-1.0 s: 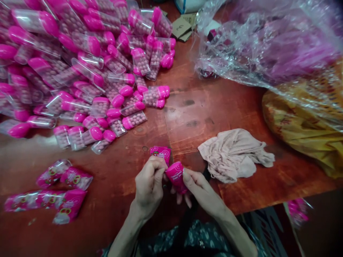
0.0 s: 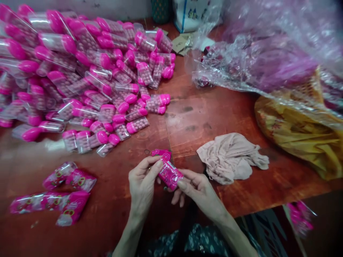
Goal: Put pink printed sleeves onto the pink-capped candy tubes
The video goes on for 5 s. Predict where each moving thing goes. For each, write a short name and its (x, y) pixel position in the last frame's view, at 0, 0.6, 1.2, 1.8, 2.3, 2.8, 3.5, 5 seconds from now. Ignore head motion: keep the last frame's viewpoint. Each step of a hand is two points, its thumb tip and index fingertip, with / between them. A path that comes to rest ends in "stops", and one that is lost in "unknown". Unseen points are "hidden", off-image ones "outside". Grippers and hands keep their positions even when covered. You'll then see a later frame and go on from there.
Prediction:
candy tube in pink printed sleeve: (170, 174) (167, 188) (51, 251) hidden hidden hidden hidden hidden
bunch of sleeved candy tubes: (60, 194) (60, 194) (60, 194) (67, 199) outside hidden hidden hidden
pink printed sleeve: (161, 155) (161, 155) (161, 155) (161, 155) (161, 155) (161, 155) (161, 155) (164, 145)
left hand: (161, 163)/(162, 160) (163, 180)/(163, 174) (40, 247)/(48, 234) (65, 182)/(58, 173) outside/(22, 251) (51, 224)/(42, 215) (224, 165)/(224, 162) (154, 153)/(148, 145)
right hand: (178, 182)/(169, 174) (178, 192)/(170, 185) (154, 210)/(152, 202) (119, 225)/(114, 213) outside outside (231, 166)/(225, 163) (176, 142)/(169, 147)

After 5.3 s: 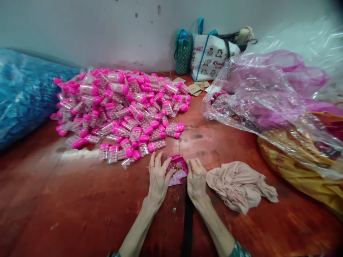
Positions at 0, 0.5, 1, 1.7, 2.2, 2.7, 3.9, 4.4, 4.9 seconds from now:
pink printed sleeve: (177, 168) (175, 165) (176, 163) (167, 170) (160, 170) (158, 172) (137, 174) (135, 170) (140, 170)
clear pink-capped candy tube: (156, 146) (156, 146) (156, 146) (156, 146) (156, 146) (156, 146) (159, 145) (157, 168) (156, 178)
left hand: (172, 167)/(172, 158) (171, 166)/(171, 157) (176, 165)/(175, 159) (172, 168)/(170, 168) (158, 170)/(152, 161) (155, 173)/(154, 169) (127, 165)/(127, 167) (125, 163)/(126, 164) (133, 163)/(135, 165)
right hand: (189, 161)/(184, 167) (184, 162)/(183, 166) (183, 164)/(180, 171) (173, 173)/(172, 185) (165, 175)/(162, 174) (164, 178)/(160, 172) (158, 148)/(158, 148) (160, 163)/(156, 164) (160, 174)/(155, 175)

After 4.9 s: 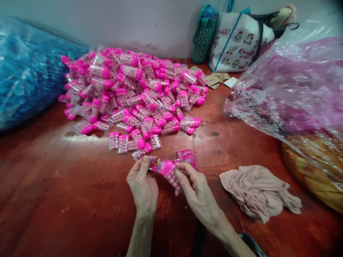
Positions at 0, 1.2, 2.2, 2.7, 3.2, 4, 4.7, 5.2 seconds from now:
pink printed sleeve: (153, 164) (163, 153) (169, 153) (175, 153) (190, 155) (194, 155) (210, 159) (194, 149)
clear pink-capped candy tube: (172, 176) (178, 174) (181, 175) (182, 175) (187, 178) (187, 177) (193, 173) (187, 165)
left hand: (148, 157)/(149, 159) (170, 157)/(178, 157) (175, 164)/(182, 167) (183, 168)/(187, 171) (191, 175)/(193, 180) (189, 168)/(192, 172) (200, 181)/(198, 174) (192, 169)/(191, 161)
right hand: (178, 172)/(172, 173) (185, 179)/(181, 166) (185, 178)/(187, 161) (189, 178)/(195, 160) unknown

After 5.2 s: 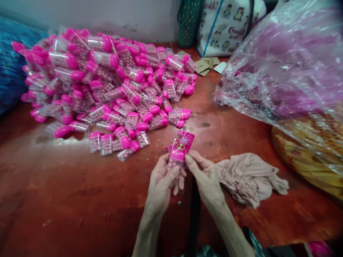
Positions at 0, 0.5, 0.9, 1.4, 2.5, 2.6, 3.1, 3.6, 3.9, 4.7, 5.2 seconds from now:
pink printed sleeve: (182, 144) (185, 147) (198, 155) (190, 148) (199, 149) (199, 148) (191, 146) (189, 147) (191, 147) (190, 149) (185, 144)
clear pink-capped candy tube: (175, 163) (175, 165) (183, 173) (179, 166) (185, 168) (185, 167) (183, 168) (181, 169) (183, 170) (184, 171) (180, 168)
left hand: (181, 166)/(180, 158) (183, 168)/(180, 156) (192, 178)/(185, 157) (187, 171)/(180, 151) (180, 167)/(191, 169) (184, 169)/(190, 170) (179, 162)/(184, 170) (176, 163)/(180, 173) (178, 162)/(182, 174) (178, 164)/(182, 175) (175, 162)/(181, 177)

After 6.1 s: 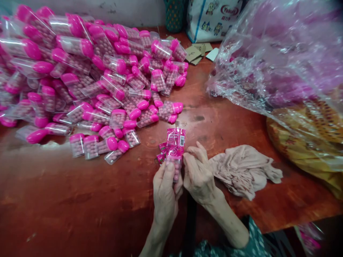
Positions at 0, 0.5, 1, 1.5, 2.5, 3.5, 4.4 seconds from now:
pink printed sleeve: (175, 142) (168, 142) (178, 148) (199, 148) (200, 155) (198, 157) (204, 154)
clear pink-capped candy tube: (173, 165) (167, 162) (173, 167) (187, 165) (192, 184) (193, 185) (196, 180)
left hand: (173, 162)/(176, 173) (169, 162)/(173, 171) (179, 170)/(181, 172) (187, 172)/(187, 164) (195, 195)/(193, 190) (195, 191)/(191, 196) (200, 191)/(198, 187)
right hand: (186, 163)/(178, 159) (185, 162)/(178, 156) (178, 156)/(171, 152) (187, 160)/(185, 149) (208, 193)/(194, 175) (213, 187)/(207, 176) (204, 178)/(199, 170)

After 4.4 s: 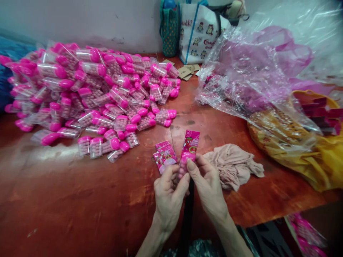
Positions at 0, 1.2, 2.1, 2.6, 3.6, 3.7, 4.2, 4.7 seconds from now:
pink printed sleeve: (190, 146) (164, 160) (160, 161) (166, 167) (163, 156) (162, 155) (165, 157) (166, 156)
clear pink-capped candy tube: (184, 166) (181, 179) (173, 184) (179, 187) (174, 177) (173, 176) (176, 179) (170, 181)
left hand: (187, 176)/(186, 173) (170, 166)/(178, 162) (167, 169)/(176, 163) (179, 174)/(190, 180) unknown
right hand: (189, 163)/(187, 158) (173, 186)/(170, 184) (167, 191)/(163, 185) (172, 195)/(167, 177) (172, 184)/(165, 181) (172, 184)/(165, 186) (176, 193)/(176, 174) (186, 181)/(175, 169)

